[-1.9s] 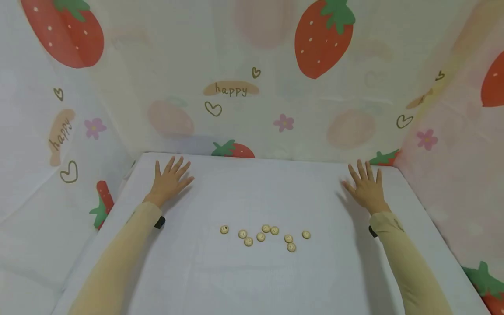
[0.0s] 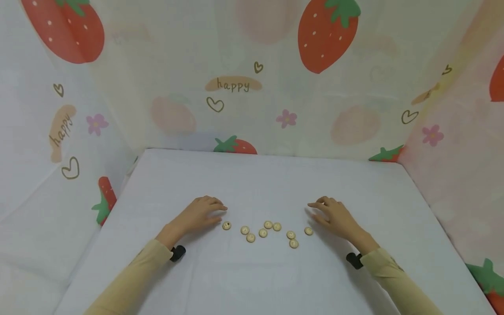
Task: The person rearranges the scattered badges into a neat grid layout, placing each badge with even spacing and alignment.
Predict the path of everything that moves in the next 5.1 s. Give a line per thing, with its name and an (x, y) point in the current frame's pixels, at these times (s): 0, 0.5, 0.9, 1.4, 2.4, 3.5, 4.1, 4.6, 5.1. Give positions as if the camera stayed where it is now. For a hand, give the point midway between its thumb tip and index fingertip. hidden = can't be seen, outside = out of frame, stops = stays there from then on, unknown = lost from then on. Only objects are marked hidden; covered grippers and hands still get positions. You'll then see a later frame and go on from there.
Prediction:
round gold badge with dark mark: (227, 225) (227, 225) (227, 225) (227, 225) (229, 221) (223, 203) (219, 194) (218, 187) (218, 183)
left hand: (223, 210) (226, 220) (226, 221) (226, 221) (228, 217) (223, 199) (219, 192) (219, 185) (219, 181)
right hand: (303, 208) (303, 221) (302, 226) stops

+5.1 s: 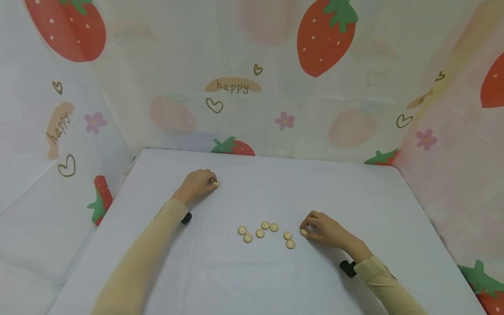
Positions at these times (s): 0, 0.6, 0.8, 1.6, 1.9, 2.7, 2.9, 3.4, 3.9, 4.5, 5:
left hand: (217, 181) (217, 181) (217, 181) (217, 179) (216, 179) (217, 187) (217, 189) (223, 198) (232, 209) (236, 222) (239, 226)

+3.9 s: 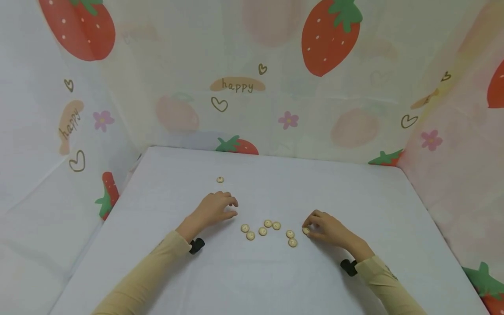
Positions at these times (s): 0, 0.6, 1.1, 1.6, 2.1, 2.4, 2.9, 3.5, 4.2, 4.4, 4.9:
round gold badge: (245, 228) (245, 228) (245, 229) (246, 228) (246, 228) (245, 226) (241, 217) (237, 207) (237, 199) (236, 195) (235, 188)
left hand: (235, 207) (240, 220) (242, 224) (243, 224) (243, 223) (243, 221) (240, 213) (235, 203) (235, 195) (235, 193) (235, 186)

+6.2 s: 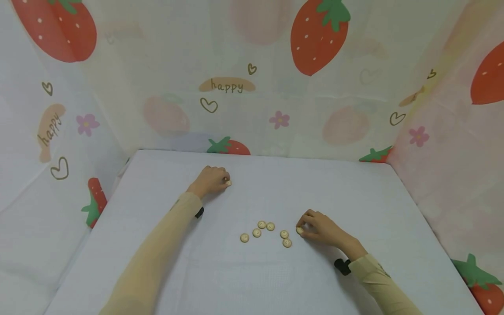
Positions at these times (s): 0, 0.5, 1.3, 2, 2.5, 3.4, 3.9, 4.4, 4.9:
left hand: (229, 181) (230, 181) (229, 180) (228, 179) (228, 180) (232, 193) (232, 205) (234, 215) (237, 225)

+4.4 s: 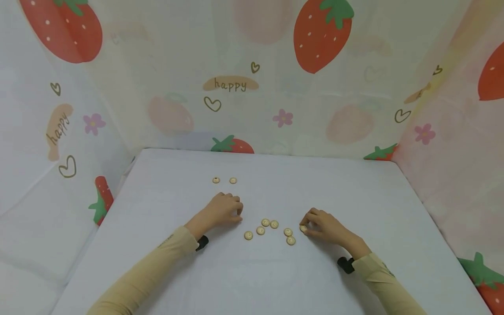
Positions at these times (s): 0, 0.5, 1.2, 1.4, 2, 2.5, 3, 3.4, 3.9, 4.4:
round gold badge: (248, 235) (248, 235) (248, 235) (249, 233) (250, 233) (248, 226) (247, 216) (249, 209) (248, 202) (246, 194)
left hand: (238, 214) (241, 223) (246, 231) (246, 230) (244, 227) (244, 220) (243, 211) (245, 204) (244, 198) (243, 190)

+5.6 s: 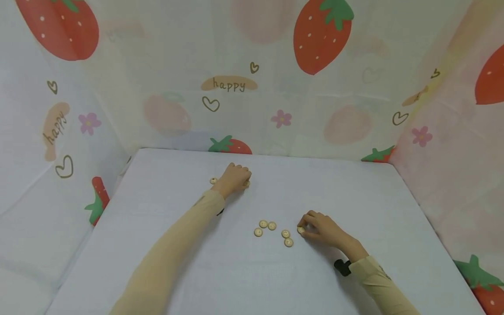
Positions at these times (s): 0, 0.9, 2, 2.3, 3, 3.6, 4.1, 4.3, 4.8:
left hand: (244, 180) (245, 180) (245, 179) (245, 180) (247, 189) (247, 202) (250, 214) (252, 219) (255, 229)

